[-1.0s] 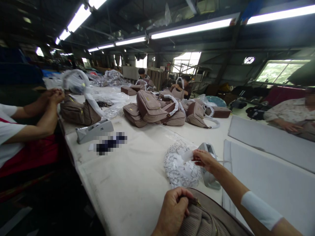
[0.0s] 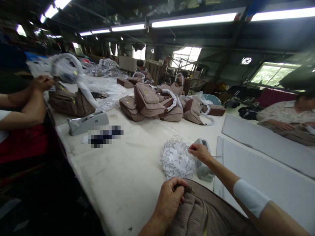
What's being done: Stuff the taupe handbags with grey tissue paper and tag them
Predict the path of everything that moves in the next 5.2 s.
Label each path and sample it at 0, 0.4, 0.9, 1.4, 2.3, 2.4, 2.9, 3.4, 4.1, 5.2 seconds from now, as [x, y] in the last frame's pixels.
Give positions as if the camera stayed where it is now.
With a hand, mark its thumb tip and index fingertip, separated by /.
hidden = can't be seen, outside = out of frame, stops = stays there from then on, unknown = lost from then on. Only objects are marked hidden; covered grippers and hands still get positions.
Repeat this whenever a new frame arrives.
taupe corduroy handbag: [204, 213] [204, 216] [193, 234] outside outside [182, 235] [174, 235] [175, 230] [173, 231] [176, 234]
small white paper slip: [185, 149] [182, 153] [184, 192] [167, 196] [178, 179] [180, 180] [173, 181] [170, 184] [165, 182] [172, 194]
left hand: [183, 191]/[187, 187] [183, 187]/[188, 188] [188, 189]/[186, 197] [171, 193]/[169, 203] [184, 185]/[181, 187] [185, 183]/[180, 183] [176, 192]/[172, 192] [176, 182]/[171, 186] [168, 186]/[167, 186] [171, 194]/[169, 191]
right hand: [189, 151]/[189, 152] [189, 152]/[189, 155] [191, 197]/[184, 193] [188, 198]/[184, 200] [187, 188]/[181, 173] [185, 188]/[180, 174] [182, 185]/[174, 171] [178, 187]/[172, 175] [174, 188]/[169, 187] [176, 201]/[174, 203]

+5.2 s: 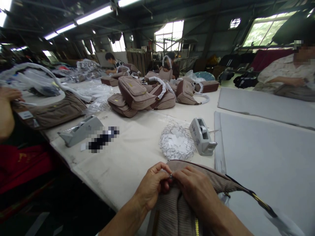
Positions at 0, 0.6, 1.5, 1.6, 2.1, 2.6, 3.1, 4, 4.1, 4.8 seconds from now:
taupe corduroy handbag: [178, 208] [180, 205] [196, 181] [195, 182] [190, 188] [188, 209] [189, 209] [187, 211] [187, 213] [179, 222]
small white paper slip: [170, 176] [170, 175] [176, 176] [175, 174] [173, 173] [178, 182] [180, 183] [180, 179] [179, 180] [183, 182]
piece of clear tape: hidden hidden [212, 134] [215, 138] [218, 152] [179, 171] [181, 178] hidden hidden hidden
left hand: [169, 176]/[168, 174] [174, 177]/[171, 182] [176, 171]/[169, 182] [175, 171]/[169, 181] [173, 173]/[169, 179] [181, 182]/[185, 185] [177, 185]/[183, 188] [176, 181]/[179, 185] [176, 180]/[177, 184] [180, 184]/[177, 181]
right hand: [176, 180]/[174, 183] [173, 187]/[171, 186] [214, 134]/[215, 137] [216, 136]/[217, 139] [220, 148]/[223, 151] [177, 176]/[184, 175] [182, 178]/[181, 166] [186, 183]/[183, 169] [186, 184]/[182, 169] [187, 194]/[183, 176]

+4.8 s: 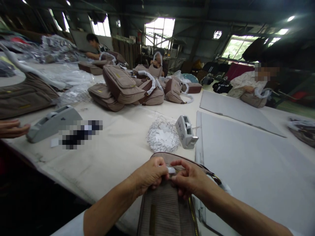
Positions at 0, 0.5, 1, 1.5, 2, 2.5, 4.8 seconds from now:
taupe corduroy handbag: [167, 205] [166, 205] [164, 201] [171, 201] [178, 199] [176, 193] [138, 52]
small white paper slip: [171, 170] [170, 169] [167, 171] [170, 173] [173, 173] [163, 175] hidden
left hand: [169, 172]/[166, 170] [168, 172]/[165, 172] [166, 172]/[166, 176] [170, 170]/[170, 176] [165, 181]/[168, 188] [166, 175]/[165, 182] [158, 137]/[156, 136]
right hand: [175, 181]/[171, 166] [175, 179]/[171, 180] [174, 184]/[167, 177] [175, 182]/[168, 178] [182, 183]/[167, 161] [172, 174]/[168, 175] unknown

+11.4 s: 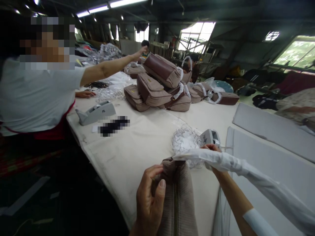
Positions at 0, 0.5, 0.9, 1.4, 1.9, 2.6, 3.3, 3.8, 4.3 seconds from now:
taupe corduroy handbag: [176, 200] [184, 202] [186, 209] [185, 213] [178, 216] [181, 213] [179, 213] [178, 214] [182, 210]
small white paper slip: hidden hidden hidden [190, 220] [175, 197] [174, 186] [171, 194] [173, 189] [177, 182]
left hand: [160, 180]/[163, 170] [168, 186]/[171, 178] [169, 189]/[173, 182] [184, 212]/[185, 213] [170, 193]/[168, 196] [170, 180]/[170, 185] [168, 192]/[168, 193] [168, 187]/[168, 190] [174, 174]/[175, 180]

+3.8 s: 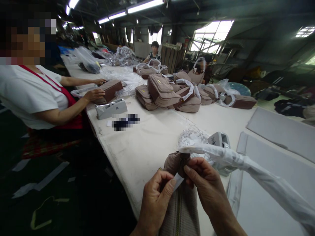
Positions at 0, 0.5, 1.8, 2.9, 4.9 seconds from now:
taupe corduroy handbag: [181, 202] [186, 199] [189, 196] [190, 195] [180, 214]
small white paper slip: [178, 181] [182, 175] [181, 160] [175, 165] [188, 165]
left hand: [174, 178]/[173, 181] [180, 166]/[180, 173] [179, 162]/[180, 164] [176, 165]/[176, 165] [187, 166]/[187, 171]
right hand: [185, 167]/[189, 166] [192, 166]/[191, 167] [191, 160]/[180, 157] [197, 162]/[182, 158] [244, 163]/[242, 165]

